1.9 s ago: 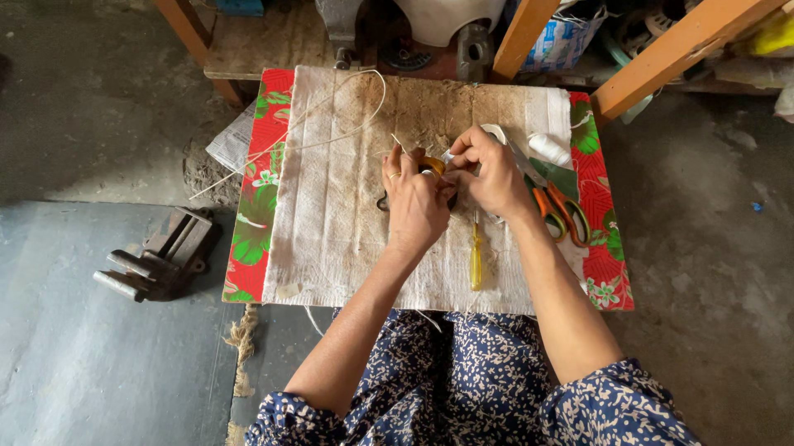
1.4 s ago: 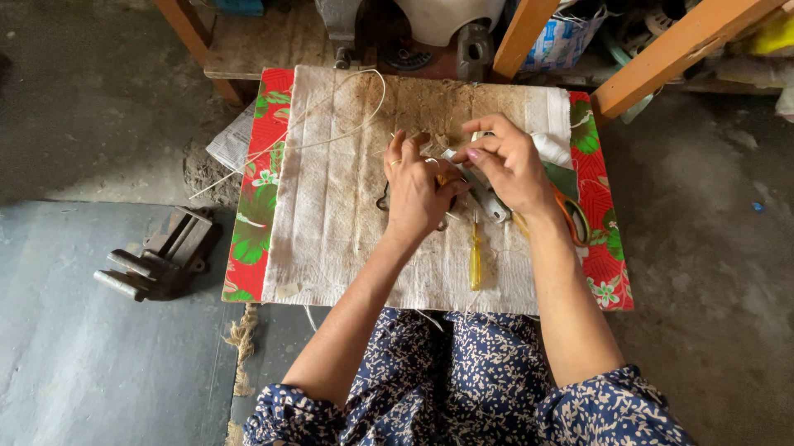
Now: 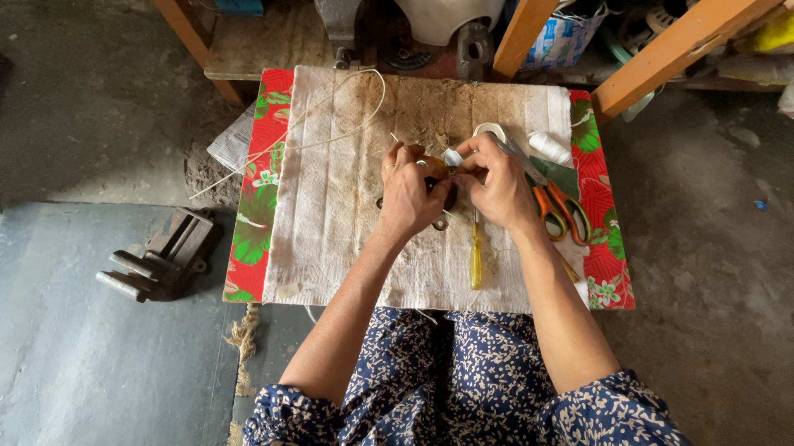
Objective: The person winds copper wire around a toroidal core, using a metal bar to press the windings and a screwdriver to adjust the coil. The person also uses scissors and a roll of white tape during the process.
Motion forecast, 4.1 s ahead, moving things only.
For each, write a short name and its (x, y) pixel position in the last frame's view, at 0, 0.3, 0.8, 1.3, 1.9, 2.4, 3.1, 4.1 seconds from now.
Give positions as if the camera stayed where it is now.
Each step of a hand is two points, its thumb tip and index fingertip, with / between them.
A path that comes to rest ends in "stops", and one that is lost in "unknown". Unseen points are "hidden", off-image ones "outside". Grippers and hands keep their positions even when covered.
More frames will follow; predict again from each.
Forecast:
right hand: (461, 178)/(461, 152) (460, 175)/(463, 153) (452, 166)/(453, 146) (463, 195)/(462, 145) (457, 187)/(458, 155) (449, 169)/(456, 151) (474, 179)/(469, 139) (453, 167)/(459, 149)

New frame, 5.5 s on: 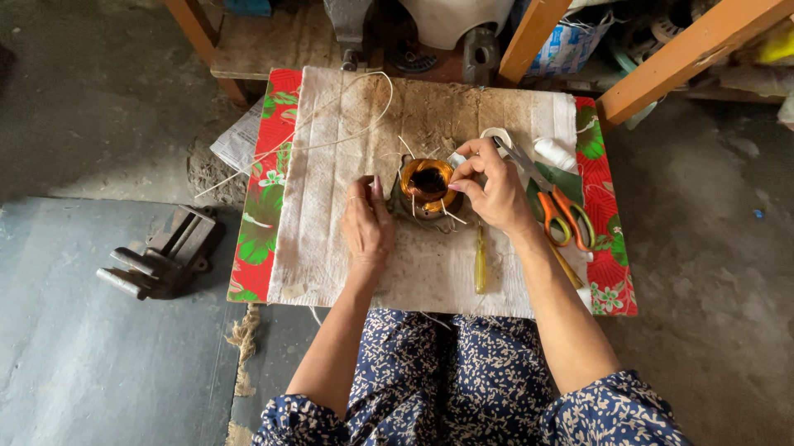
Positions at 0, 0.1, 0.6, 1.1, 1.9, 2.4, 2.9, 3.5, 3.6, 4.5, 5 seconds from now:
flat metal bar: (480, 190) (480, 190) (480, 190) (480, 190) (480, 190) (480, 190) (480, 190) (480, 190) (480, 190) (481, 196) (507, 183)
left hand: (374, 184)/(371, 180) (383, 185)/(374, 179) (387, 187)/(380, 186) (389, 188)/(381, 194) (389, 187)/(382, 196) (389, 187)/(382, 195) (385, 194)/(379, 194) (390, 197)/(398, 205) (387, 189)/(396, 202) (376, 176)/(385, 174) (362, 232)/(365, 232)
right hand: (454, 180)/(462, 153) (458, 180)/(465, 152) (459, 182)/(473, 142) (437, 206)/(446, 145) (448, 189)/(458, 160) (464, 174)/(478, 148) (491, 158)/(478, 158) (477, 179)/(463, 170) (478, 183)/(467, 175) (486, 198)/(492, 178) (508, 195)/(520, 194)

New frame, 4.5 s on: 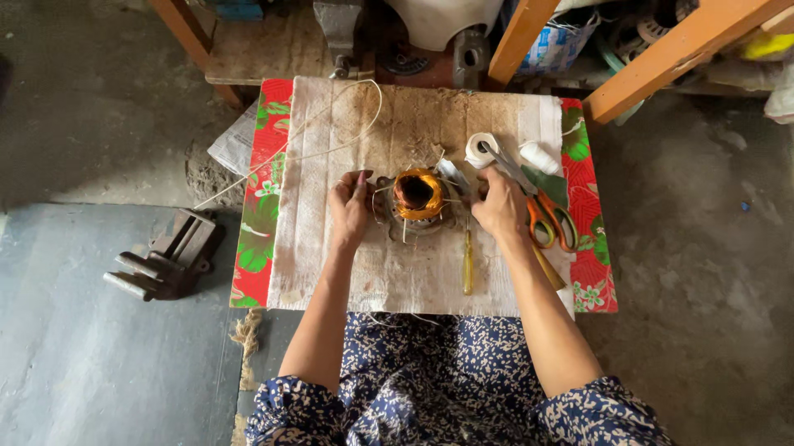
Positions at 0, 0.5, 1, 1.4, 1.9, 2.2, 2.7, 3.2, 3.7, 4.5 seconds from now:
flat metal bar: (469, 193) (495, 180) (485, 247) (491, 242) (532, 224) (496, 218) (482, 229) (484, 234) (497, 242) (487, 224)
left hand: (363, 175)/(372, 172) (349, 235)/(352, 234) (459, 243)/(457, 234) (451, 237)/(453, 243) (429, 250)/(437, 237) (391, 248)/(406, 220) (388, 246)/(407, 222) (390, 247)/(408, 223) (408, 266)/(414, 233) (393, 234)/(407, 215)
right hand: (474, 195)/(480, 175) (496, 192)/(508, 191) (488, 258)/(499, 246) (499, 258)/(566, 226) (509, 217)/(511, 217) (475, 212)/(481, 206) (458, 228)/(458, 224) (457, 236)/(458, 231) (468, 247)/(469, 238) (463, 224)/(465, 221)

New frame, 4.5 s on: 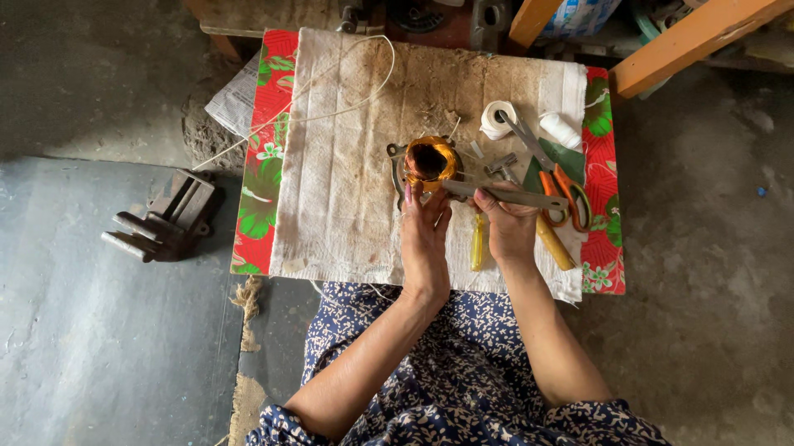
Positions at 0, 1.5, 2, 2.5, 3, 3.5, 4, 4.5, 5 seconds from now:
flat metal bar: (505, 196) (520, 216) (508, 196) (504, 202) (506, 206) (511, 212) (545, 212) (534, 200) (522, 201)
left hand: (406, 200)/(421, 181) (407, 231)/(429, 204) (410, 202)/(410, 181) (404, 203)/(409, 181) (402, 202)/(422, 185) (409, 217)/(423, 193) (402, 221)/(416, 202) (417, 208)/(419, 179) (437, 203)/(427, 167)
right hand: (479, 194)/(481, 192) (493, 214)/(495, 209) (482, 194)/(484, 191) (477, 200)/(479, 198) (480, 204)/(480, 200) (485, 210)/(487, 207) (518, 203)/(523, 192) (501, 200)/(518, 183) (491, 199)/(496, 197)

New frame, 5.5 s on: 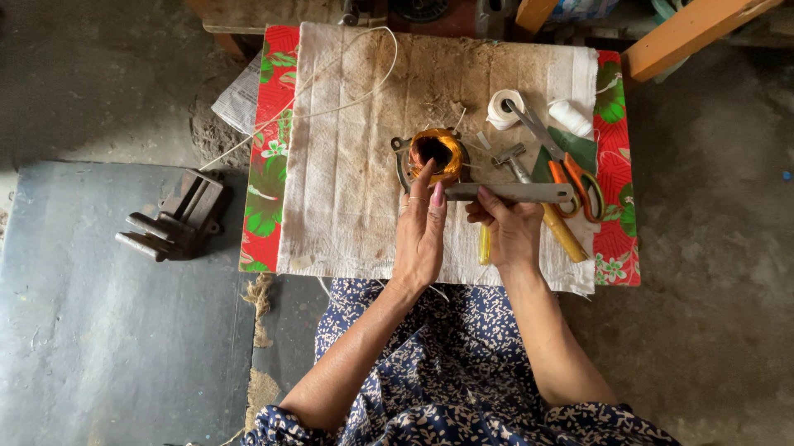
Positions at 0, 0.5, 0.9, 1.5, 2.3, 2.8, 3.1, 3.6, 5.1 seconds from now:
flat metal bar: (509, 192) (511, 190) (513, 188) (519, 192) (511, 188) (508, 181) (512, 178) (523, 176) (513, 231)
left hand: (440, 193)/(428, 159) (457, 196)/(432, 158) (458, 201)/(431, 162) (466, 213)/(434, 166) (447, 196)/(431, 158) (448, 192)/(430, 156) (449, 192)/(430, 156) (447, 196)/(431, 152) (449, 178)/(443, 178)
right hand: (485, 191)/(485, 182) (484, 188)/(485, 180) (486, 186)/(486, 183) (490, 193)/(497, 197) (488, 185)/(493, 181) (484, 181)/(488, 180) (485, 177)/(490, 175) (495, 177)/(498, 175) (504, 217)/(520, 180)

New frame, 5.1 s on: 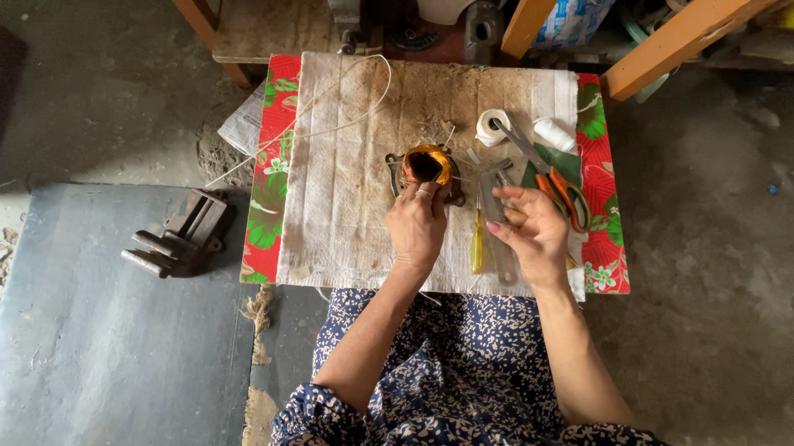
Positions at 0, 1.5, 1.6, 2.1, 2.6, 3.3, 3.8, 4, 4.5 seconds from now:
flat metal bar: (501, 237) (476, 212) (478, 210) (480, 209) (486, 209) (518, 191) (484, 209) stops
left hand: (441, 189)/(436, 190) (331, 168)/(324, 169) stops
right hand: (492, 224)/(506, 189) (435, 202)/(433, 178) (440, 202)/(437, 180) (436, 195)/(440, 181) (445, 194)/(447, 180) (476, 183)/(481, 166) (444, 198)/(450, 181) stops

